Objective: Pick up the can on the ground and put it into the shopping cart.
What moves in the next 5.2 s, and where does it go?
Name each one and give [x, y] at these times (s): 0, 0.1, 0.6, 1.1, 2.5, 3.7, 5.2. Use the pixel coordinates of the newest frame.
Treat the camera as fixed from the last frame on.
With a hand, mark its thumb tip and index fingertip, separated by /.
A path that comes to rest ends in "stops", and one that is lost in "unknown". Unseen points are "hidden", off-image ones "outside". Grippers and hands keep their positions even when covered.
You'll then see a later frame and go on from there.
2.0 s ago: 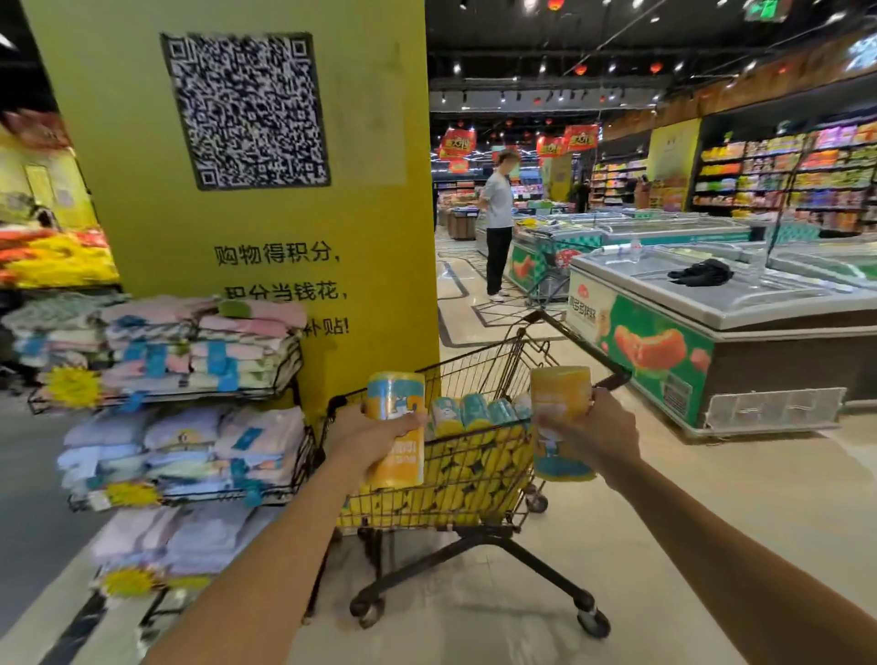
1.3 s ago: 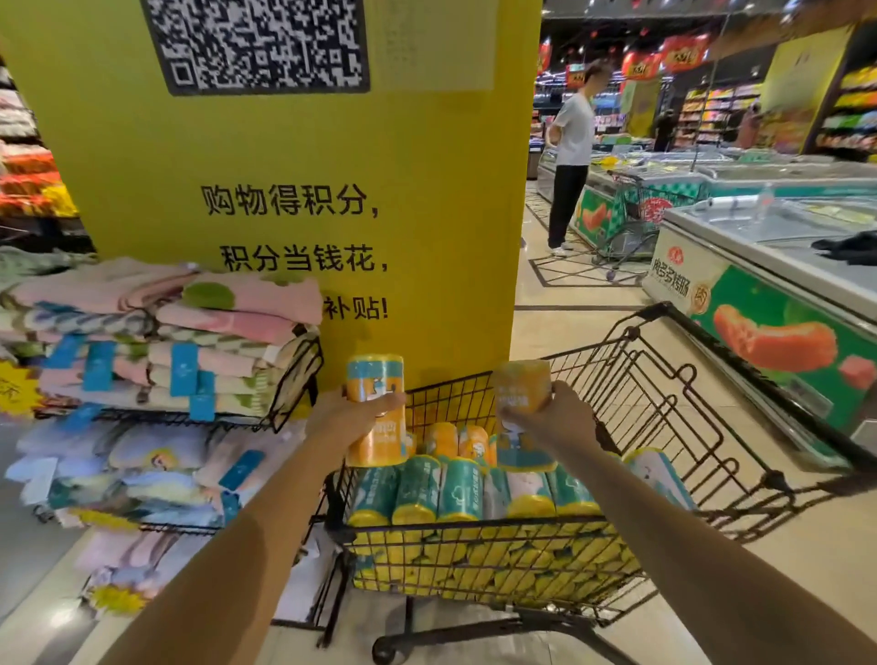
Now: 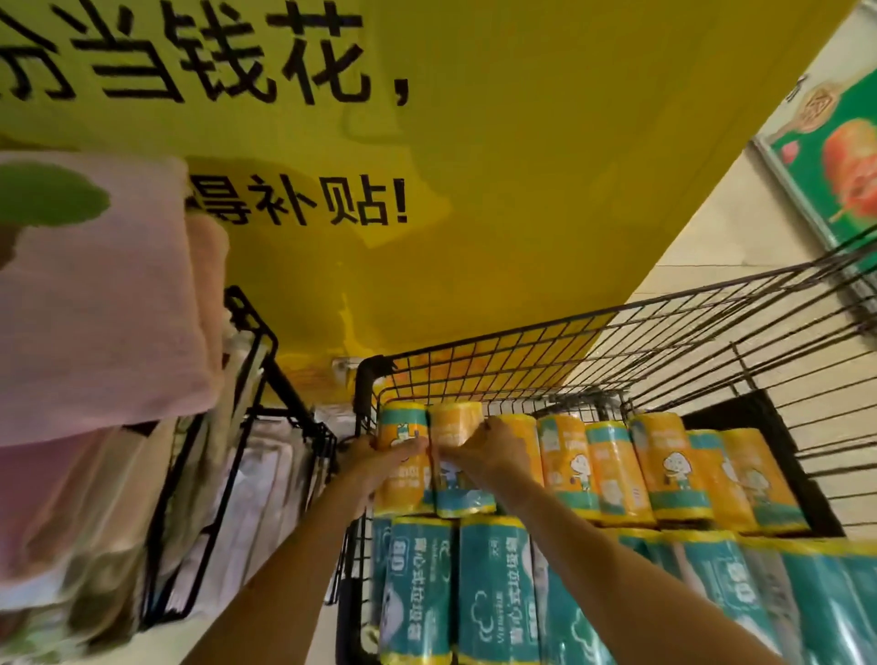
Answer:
left hand: [426, 443]/[408, 443] [423, 443]/[405, 444] [419, 440]/[396, 446] [413, 448]/[398, 447] [411, 465]/[393, 422] unknown
right hand: [429, 450]/[466, 446] [426, 451]/[466, 444] [439, 449]/[471, 453] [432, 451]/[469, 445] [458, 471]/[491, 434] unknown

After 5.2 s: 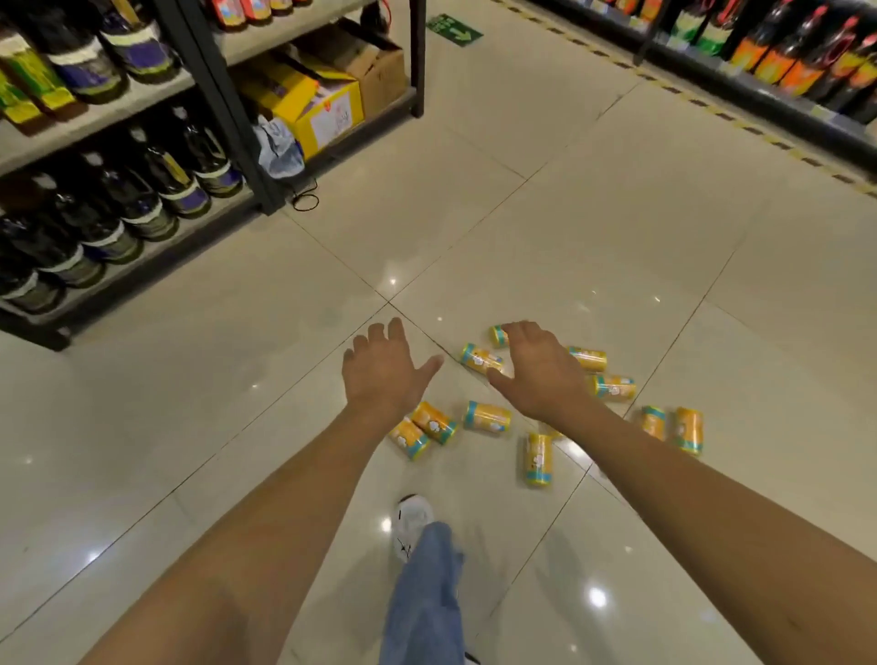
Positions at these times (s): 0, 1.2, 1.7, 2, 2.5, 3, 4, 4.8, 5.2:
orange and teal can: [408, 437] [408, 436] [386, 408] [353, 329] [200, 50] hidden hidden hidden hidden
orange and teal can: [434, 421] [430, 423] [434, 378] [411, 302] [384, 27] outside hidden hidden hidden
left hand: [438, 346]/[392, 312] [418, 428]/[388, 419] [397, 400]/[368, 385] [365, 323]/[329, 299] [240, 70]/outside unknown
right hand: [484, 360]/[501, 321] [431, 425]/[436, 407] [426, 383]/[440, 363] [400, 305]/[421, 282] [356, 35]/[405, 3] outside unknown

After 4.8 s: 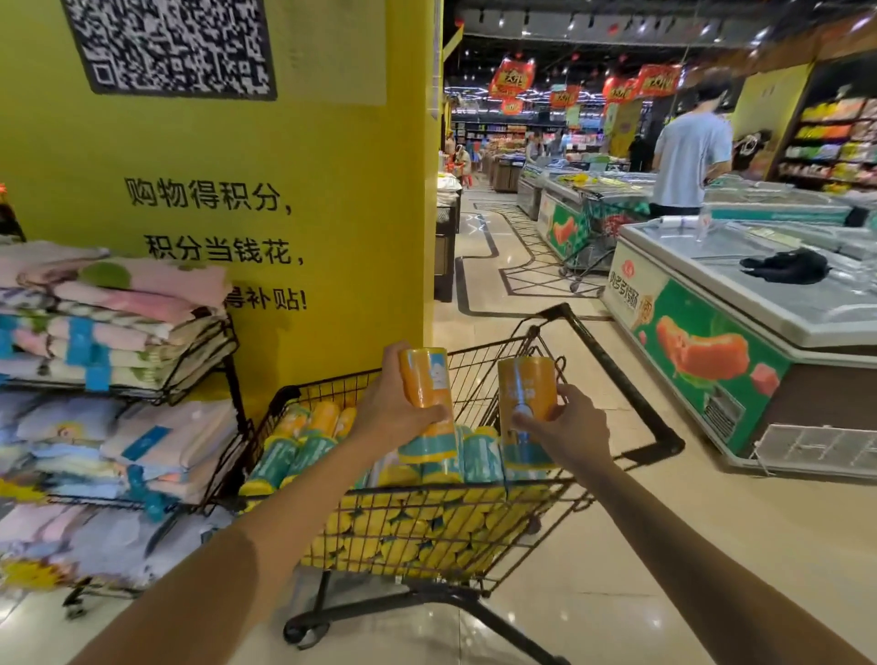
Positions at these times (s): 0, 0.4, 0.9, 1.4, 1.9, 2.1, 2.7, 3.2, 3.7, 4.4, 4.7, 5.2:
orange and teal can: [428, 404] [440, 350] [457, 396] [467, 427] [466, 426] [467, 422] [460, 400] hidden hidden hidden hidden hidden
orange and teal can: [528, 413] [496, 357] [489, 389] [492, 422] [493, 426] [494, 423] [486, 400] hidden hidden hidden hidden hidden
left hand: [453, 403]/[413, 339] [457, 362]/[434, 323] [468, 403]/[452, 377] [475, 429]/[459, 407] [475, 428]/[456, 406] [470, 419]/[450, 403] [482, 373]/[483, 354] [590, 399]/[615, 369] outside unknown
right hand: [510, 403]/[541, 382] [484, 360]/[509, 352] [480, 392]/[498, 392] [481, 421]/[501, 424] [483, 425]/[502, 428] [487, 422]/[503, 428] [496, 373]/[517, 362] [600, 406]/[648, 388] unknown

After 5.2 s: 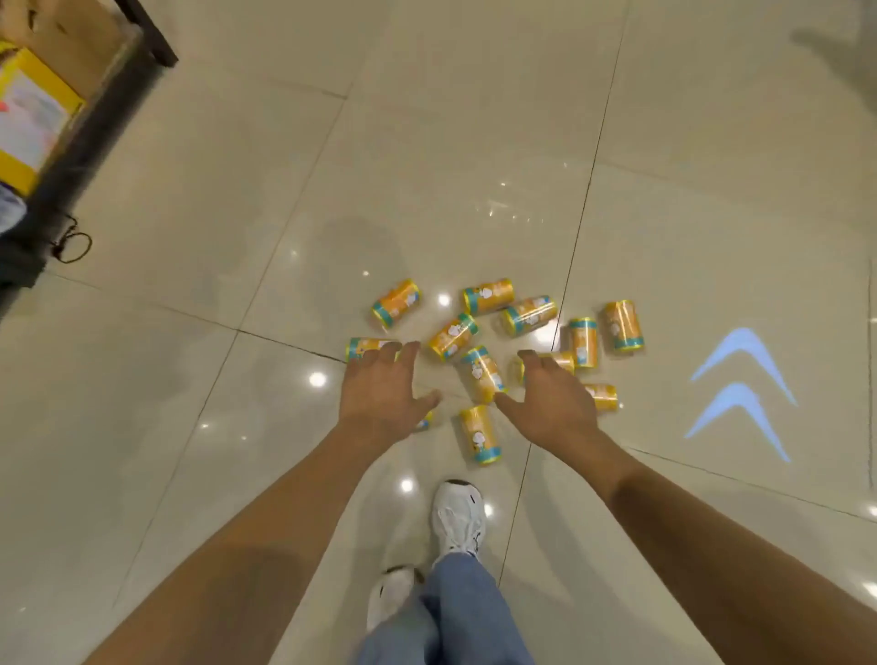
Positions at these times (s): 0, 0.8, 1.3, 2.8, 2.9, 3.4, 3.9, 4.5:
orange and teal can: [423, 418] [406, 413] [418, 403] hidden hidden hidden hidden hidden
left hand: [441, 381]/[415, 333] [428, 428]/[416, 397] [435, 411]/[411, 388] unknown
right hand: [491, 386]/[516, 354] [468, 429]/[491, 407] [474, 419]/[498, 395] unknown

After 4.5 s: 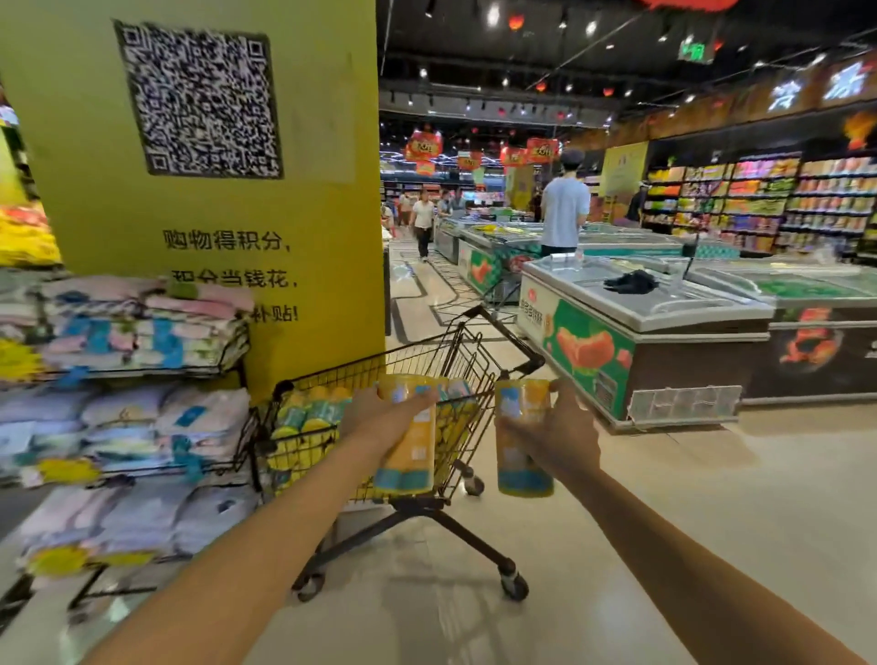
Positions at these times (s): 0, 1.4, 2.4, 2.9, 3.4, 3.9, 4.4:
orange and teal can: [407, 433] [354, 334] [380, 378] [379, 379] [379, 380] [378, 378] hidden
orange and teal can: [523, 437] [395, 330] [400, 380] [398, 379] [399, 379] [398, 374] hidden
left hand: [436, 383]/[398, 394] [366, 324]/[352, 337] [389, 370]/[378, 388] [387, 380]/[379, 387] [387, 378]/[376, 394] [380, 364]/[376, 362] [425, 354]/[435, 347]
right hand: [493, 412]/[539, 389] [387, 328]/[406, 322] [391, 376]/[408, 375] [387, 374]/[402, 380] [389, 376]/[402, 379] [398, 365]/[411, 356] [434, 363]/[455, 354]

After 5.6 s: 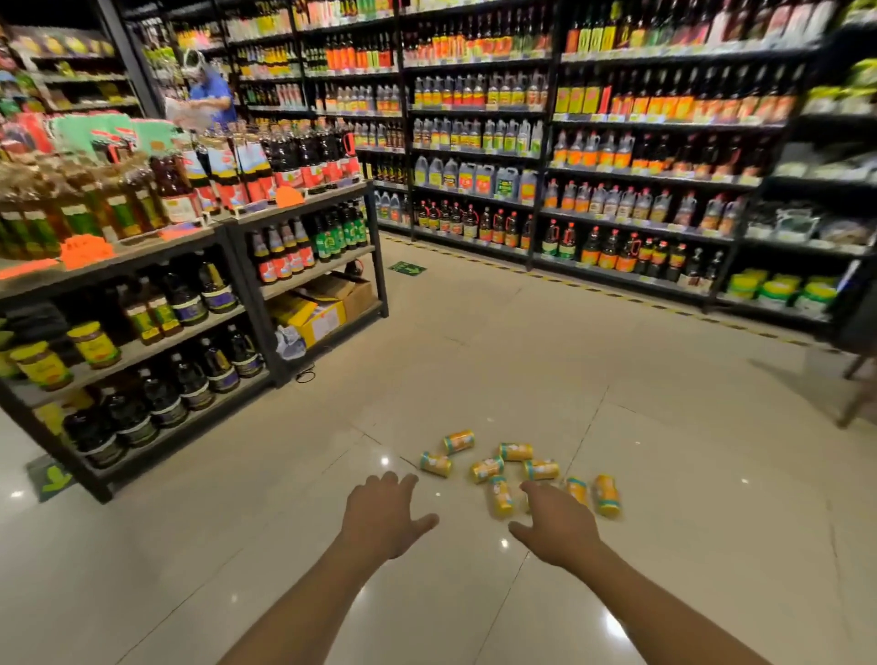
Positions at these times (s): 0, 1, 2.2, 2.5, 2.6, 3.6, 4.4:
orange and teal can: [436, 465] [436, 465] [439, 459] [439, 447] [438, 441] [414, 195] [191, 145]
orange and teal can: [485, 469] [485, 469] [488, 465] [481, 448] [482, 438] [474, 200] [279, 132]
left hand: [443, 507]/[417, 468] [452, 389]/[444, 382] [445, 464]/[437, 454] [448, 448]/[434, 444] [448, 439]/[433, 437] [426, 186]/[408, 190] [206, 125]/[176, 135]
right hand: [504, 516]/[518, 479] [481, 400]/[490, 395] [486, 468]/[479, 456] [476, 449]/[485, 439] [473, 438]/[486, 431] [464, 191]/[479, 189] [262, 123]/[271, 120]

